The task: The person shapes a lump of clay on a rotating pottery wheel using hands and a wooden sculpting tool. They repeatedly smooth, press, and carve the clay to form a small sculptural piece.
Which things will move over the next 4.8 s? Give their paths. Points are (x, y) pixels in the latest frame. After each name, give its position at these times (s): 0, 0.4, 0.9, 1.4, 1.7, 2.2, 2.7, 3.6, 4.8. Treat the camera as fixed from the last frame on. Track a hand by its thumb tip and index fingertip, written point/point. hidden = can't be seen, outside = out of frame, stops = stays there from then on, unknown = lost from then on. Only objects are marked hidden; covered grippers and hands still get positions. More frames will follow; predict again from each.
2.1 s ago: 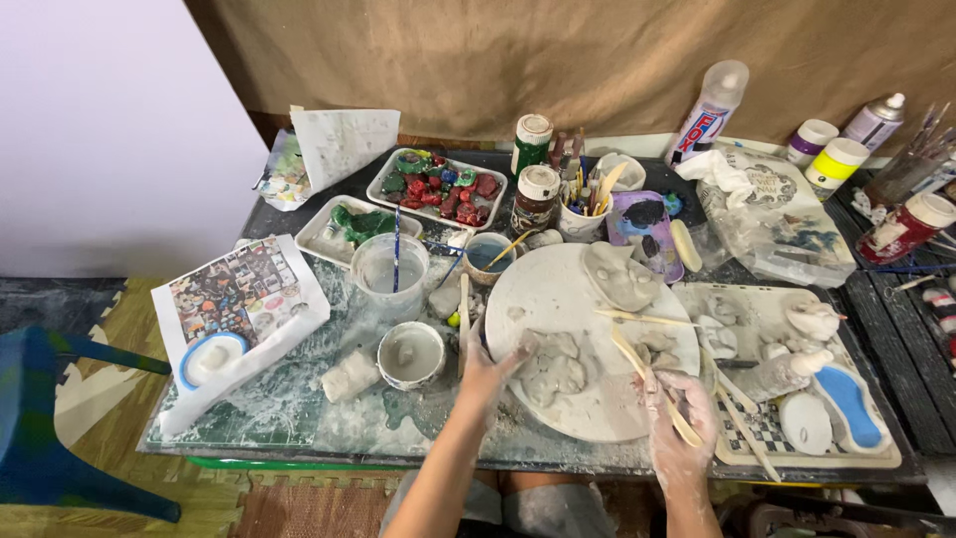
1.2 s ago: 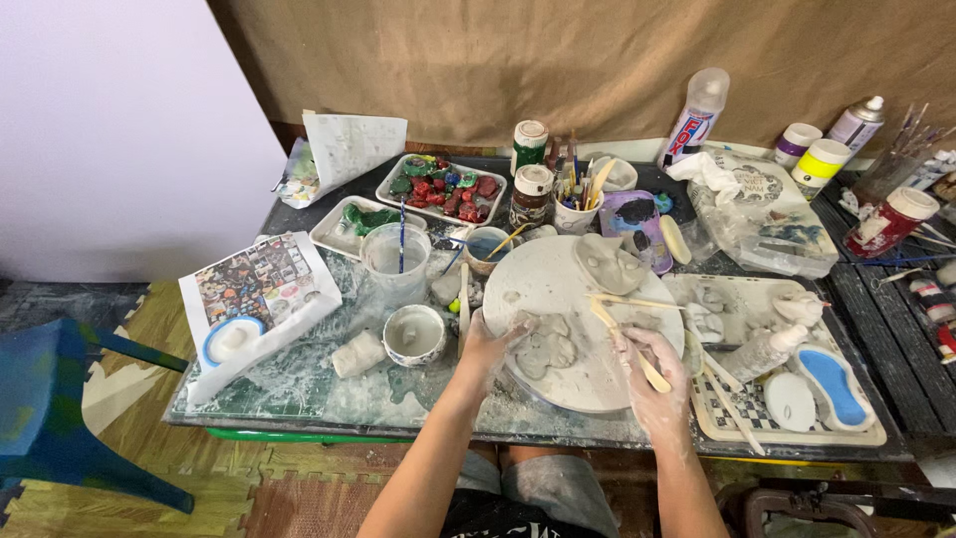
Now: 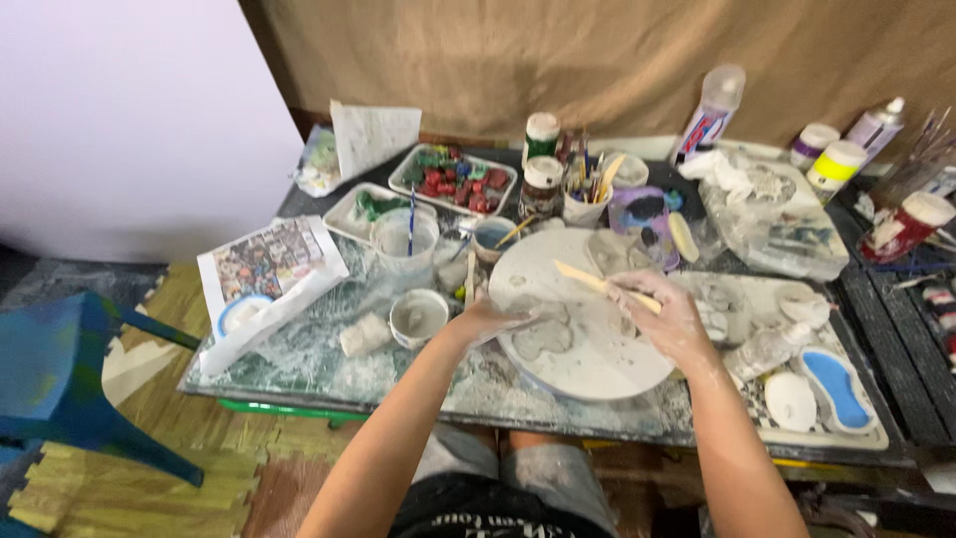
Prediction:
wooden sculpting tool: (608, 287) (598, 293) (608, 301) (608, 369) (603, 381) (584, 381) (664, 370) (623, 408) (594, 362)
left hand: (534, 309)/(500, 287) (524, 305)/(493, 291) (528, 333)/(487, 301) (531, 347)/(489, 296) (538, 362)/(497, 300) (531, 374)/(519, 315) (539, 381)/(533, 331) (546, 394)/(543, 343) (541, 392)/(544, 342)
right hand: (616, 301)/(611, 283) (605, 304)/(601, 289) (619, 316)/(613, 298) (630, 387)/(620, 368) (607, 393)/(603, 375) (580, 382)/(578, 371) (663, 362)/(644, 357) (591, 388)/(593, 388) (570, 362)/(576, 359)

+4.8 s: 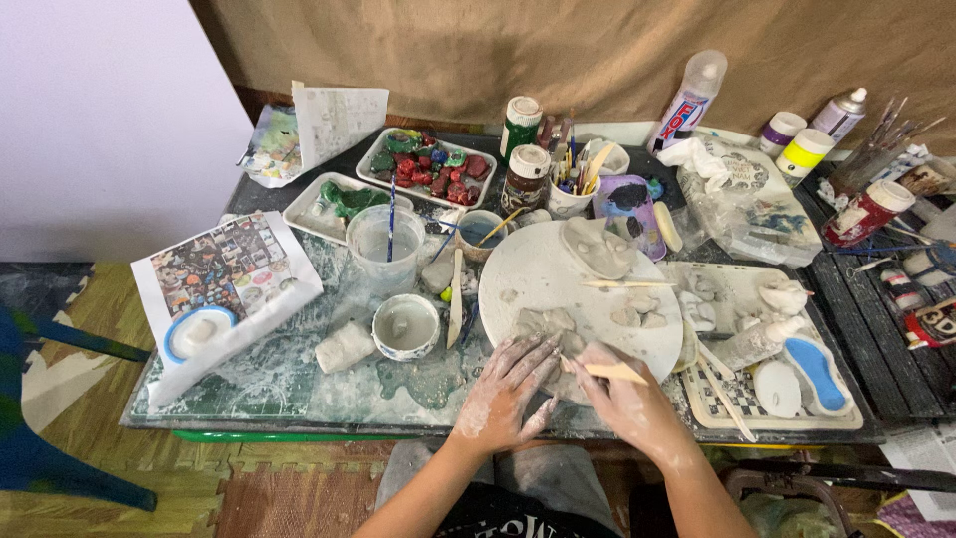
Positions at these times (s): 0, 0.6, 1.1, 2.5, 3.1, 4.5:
wooden sculpting tool: (605, 369) (612, 362) (607, 359) (633, 366) (641, 352) (626, 374)
left hand: (552, 403)/(554, 351) (555, 400)/(559, 355) (558, 408)/(558, 353) (559, 405)/(553, 349) (546, 378)/(549, 334) (548, 383)/(562, 342)
right hand: (580, 370)/(585, 366) (585, 365)/(591, 367) (581, 363)/(589, 363) (605, 376)/(597, 369) (608, 350)/(604, 352) (598, 372)/(598, 365)

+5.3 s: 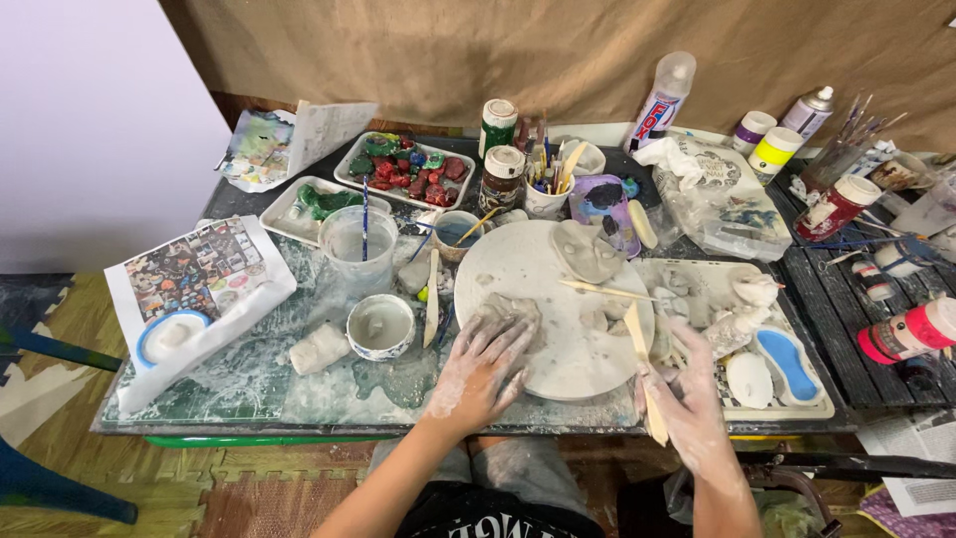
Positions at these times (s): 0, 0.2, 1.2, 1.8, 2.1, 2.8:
wooden sculpting tool: (645, 374) (636, 358) (597, 365) (580, 379) (588, 375) (615, 379)
left hand: (525, 374)/(529, 327) (526, 381)/(525, 332) (544, 389)/(533, 337) (548, 388)/(540, 331) (551, 387)/(541, 326) (558, 391)/(555, 331)
right hand: (645, 372)/(648, 341) (632, 395)/(611, 363) (596, 356)/(593, 360) (570, 373)/(572, 372) (582, 372)/(581, 366) (607, 375)/(611, 371)

